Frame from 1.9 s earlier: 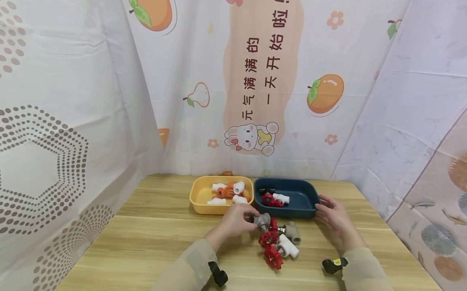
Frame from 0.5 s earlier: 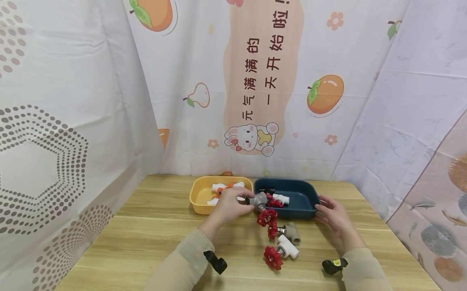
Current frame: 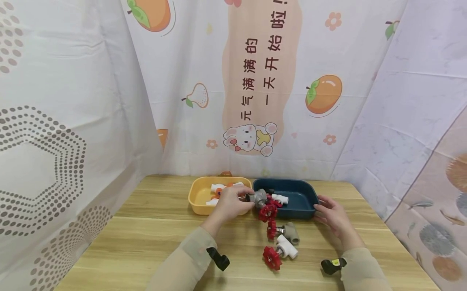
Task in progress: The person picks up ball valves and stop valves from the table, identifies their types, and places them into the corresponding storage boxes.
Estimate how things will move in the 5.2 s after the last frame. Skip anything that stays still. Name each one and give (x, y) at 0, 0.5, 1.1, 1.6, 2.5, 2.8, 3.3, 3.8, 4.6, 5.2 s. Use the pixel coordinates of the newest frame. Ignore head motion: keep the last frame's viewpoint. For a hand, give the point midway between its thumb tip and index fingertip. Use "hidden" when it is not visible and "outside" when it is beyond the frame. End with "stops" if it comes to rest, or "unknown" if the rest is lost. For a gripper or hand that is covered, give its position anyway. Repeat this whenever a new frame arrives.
metal valve with red handwheel: (263, 202) (264, 195) (268, 190) (276, 190) (281, 197) stops
left hand: (254, 199) (255, 193) (261, 188) (270, 189) (275, 188) (275, 189) (274, 187) (272, 184) (269, 184) (268, 190)

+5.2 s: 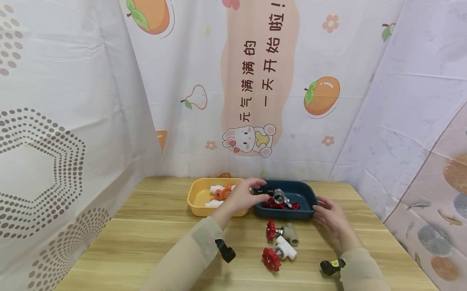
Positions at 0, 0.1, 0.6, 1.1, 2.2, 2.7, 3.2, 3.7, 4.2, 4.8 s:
left hand: (267, 191) (267, 193) (267, 202) (268, 213) (270, 235) (271, 241) (272, 247) (271, 253) (273, 259) (272, 263)

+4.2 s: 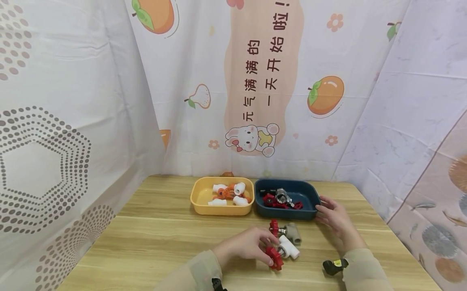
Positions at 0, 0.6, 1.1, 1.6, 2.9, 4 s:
white plastic valve with red handwheel: (282, 252) (283, 251) (282, 251) (281, 250) (281, 243) (275, 225)
left hand: (275, 258) (274, 262) (273, 260) (272, 258) (271, 251) (266, 231)

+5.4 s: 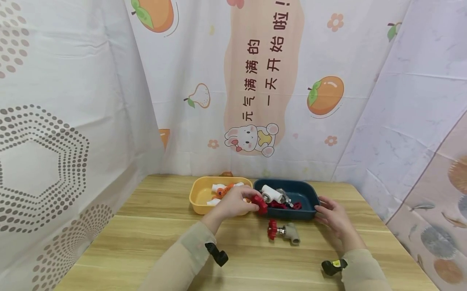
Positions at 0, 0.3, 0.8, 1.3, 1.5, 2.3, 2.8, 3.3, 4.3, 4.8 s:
white plastic valve with red handwheel: (266, 198) (267, 194) (266, 185) (266, 182) (266, 182) (268, 186) (269, 191) stops
left hand: (260, 205) (261, 199) (262, 190) (263, 187) (265, 186) (268, 191) (266, 188) (265, 186) (266, 182) (269, 185)

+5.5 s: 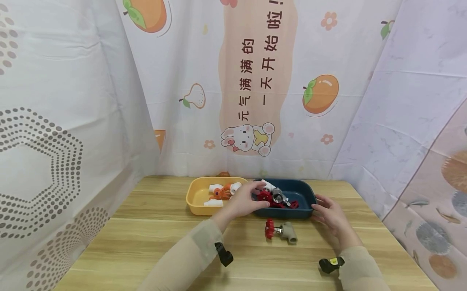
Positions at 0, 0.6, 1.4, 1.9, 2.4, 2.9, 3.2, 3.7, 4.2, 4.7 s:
gray plastic valve with red handwheel: (281, 230) (281, 230) (281, 230) (281, 230) (282, 230) (281, 230) (281, 230) (280, 229) (281, 224) (280, 214)
left hand: (267, 195) (270, 207) (273, 220) (273, 224) (273, 231) (275, 234) (275, 234) (275, 232) (276, 228) (273, 217)

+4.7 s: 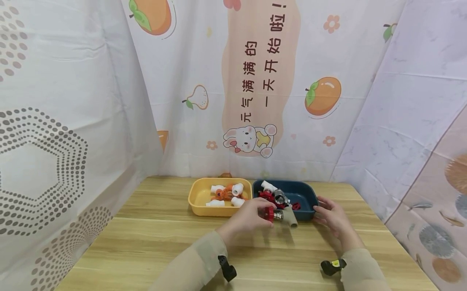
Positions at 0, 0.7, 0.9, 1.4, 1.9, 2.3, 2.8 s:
gray plastic valve with red handwheel: (282, 215) (279, 201) (278, 200) (280, 192) (281, 186) (285, 185) (285, 188)
left hand: (275, 218) (272, 203) (272, 202) (275, 195) (277, 187) (282, 186) (283, 188)

